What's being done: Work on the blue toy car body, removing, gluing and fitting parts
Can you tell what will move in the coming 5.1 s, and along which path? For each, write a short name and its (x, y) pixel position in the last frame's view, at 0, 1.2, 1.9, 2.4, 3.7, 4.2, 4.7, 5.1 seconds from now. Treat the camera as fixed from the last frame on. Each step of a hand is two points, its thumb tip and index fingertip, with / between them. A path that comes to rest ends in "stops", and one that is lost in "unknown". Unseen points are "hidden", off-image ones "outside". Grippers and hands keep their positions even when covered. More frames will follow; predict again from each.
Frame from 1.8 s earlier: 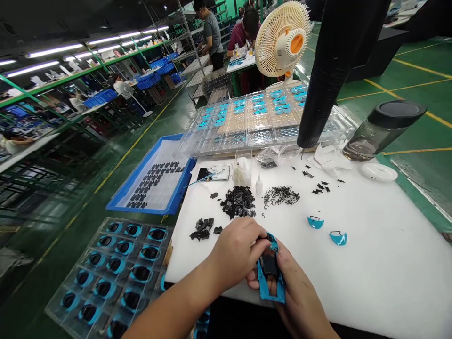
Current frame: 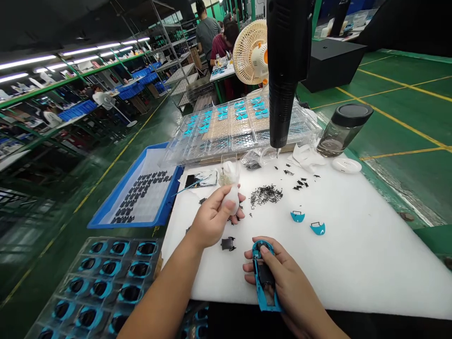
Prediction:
small white glue bottle: (232, 199) (242, 241) (246, 245) (246, 247) (235, 241) (230, 242) (201, 196) (243, 185)
left hand: (234, 200)/(236, 189) (257, 262)/(255, 236) (259, 269)/(256, 239) (260, 271)/(259, 241) (251, 260)/(247, 237) (245, 263)/(243, 236) (210, 201)/(202, 183) (247, 190)/(244, 185)

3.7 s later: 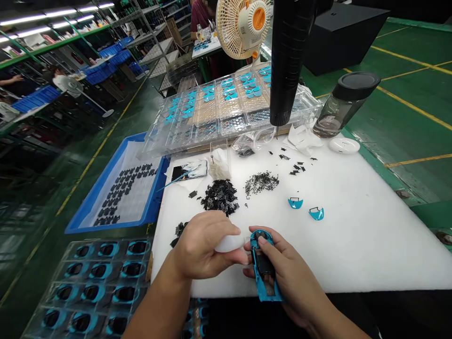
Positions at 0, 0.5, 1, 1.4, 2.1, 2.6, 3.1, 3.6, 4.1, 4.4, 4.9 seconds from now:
small white glue bottle: (230, 243) (224, 245) (188, 191) (235, 173) (238, 177) stops
thin applicator stick: hidden hidden hidden hidden hidden (205, 156) (253, 227) (258, 230) (257, 229) (223, 204) (203, 157)
left hand: (251, 262)/(244, 235) (244, 267)/(239, 235) (197, 196)/(187, 175) (241, 179)/(237, 174) (238, 186)/(230, 174) (206, 154)/(209, 159) (236, 215)/(242, 216) (249, 222)/(253, 222) (245, 219)/(251, 219) (210, 199)/(213, 199) (193, 143)/(196, 147)

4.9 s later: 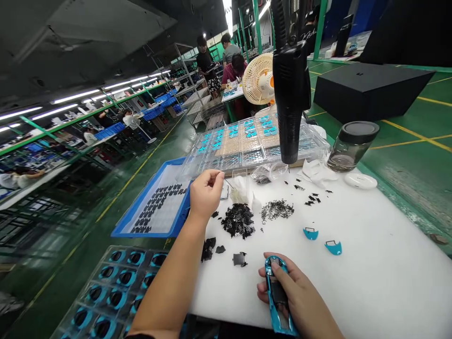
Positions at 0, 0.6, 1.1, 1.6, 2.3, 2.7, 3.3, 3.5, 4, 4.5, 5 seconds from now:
thin applicator stick: (228, 184) (222, 184) (223, 186) (255, 244) (259, 246) (259, 245) (261, 246) (256, 243) (227, 184) hidden hidden
left hand: (222, 174)/(223, 176) (212, 178)/(215, 179) (214, 182)/(216, 181) (246, 224)/(246, 228) (253, 230)/(253, 234) (254, 231)/(254, 235) (255, 232)/(255, 235) (247, 226)/(248, 229) (219, 176)/(221, 178) (244, 214)/(247, 209) (262, 257)/(273, 259)
right hand: (272, 255)/(265, 255) (272, 255)/(265, 254) (273, 254)/(266, 253) (273, 254)/(266, 253) (273, 254)/(265, 253) (273, 254)/(266, 253) (273, 255)/(265, 253) (273, 255)/(266, 254) (272, 254)/(267, 253) (273, 255)/(265, 253) (271, 256)/(263, 265)

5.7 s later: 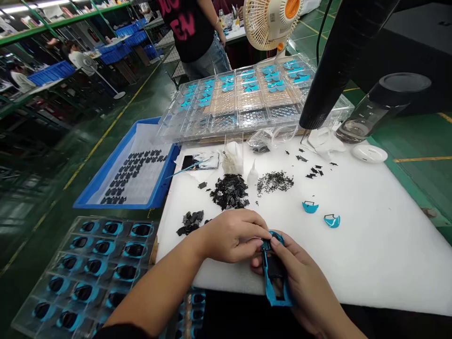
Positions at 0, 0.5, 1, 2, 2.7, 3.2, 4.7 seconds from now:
left hand: (259, 241)/(275, 242) (261, 243)/(273, 242) (262, 244)/(274, 243) (250, 235)/(272, 237) (248, 221)/(267, 217) (248, 220)/(262, 215) (214, 205)/(231, 194)
right hand: (271, 233)/(258, 237) (267, 237)/(257, 240) (268, 239)/(259, 240) (267, 247)/(260, 238) (284, 231)/(262, 230) stops

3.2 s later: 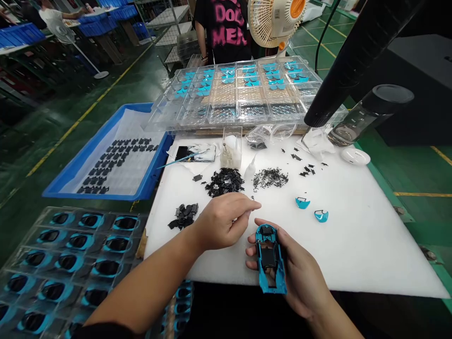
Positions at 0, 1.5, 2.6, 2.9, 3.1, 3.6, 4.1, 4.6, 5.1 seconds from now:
left hand: (247, 213)/(262, 208) (217, 196)/(233, 186) (262, 236)/(271, 233) (264, 236)/(268, 230) (264, 233)/(267, 229) (263, 232)/(270, 231) (263, 229)/(269, 228) (263, 229)/(268, 229) (256, 222)/(269, 215)
right hand: (279, 225)/(258, 220) (278, 226)/(258, 220) (276, 227)/(256, 224) (282, 226)/(261, 217) (284, 226)/(263, 216) (285, 226)/(263, 217) (284, 226)/(262, 218) (284, 227)/(264, 214) (289, 225)/(267, 214)

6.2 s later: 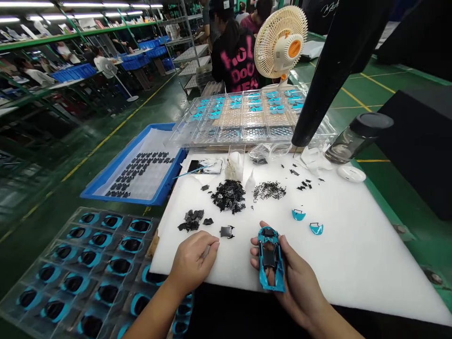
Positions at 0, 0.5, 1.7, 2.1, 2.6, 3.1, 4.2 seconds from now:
blue toy car body: (270, 259) (269, 261) (274, 249) (274, 252) (276, 255) stops
right hand: (280, 233)/(263, 225) (275, 232)/(253, 235) (281, 224)/(263, 223) (282, 227)/(262, 226) (281, 229)/(262, 226) (282, 230)/(262, 226) (285, 230)/(265, 227)

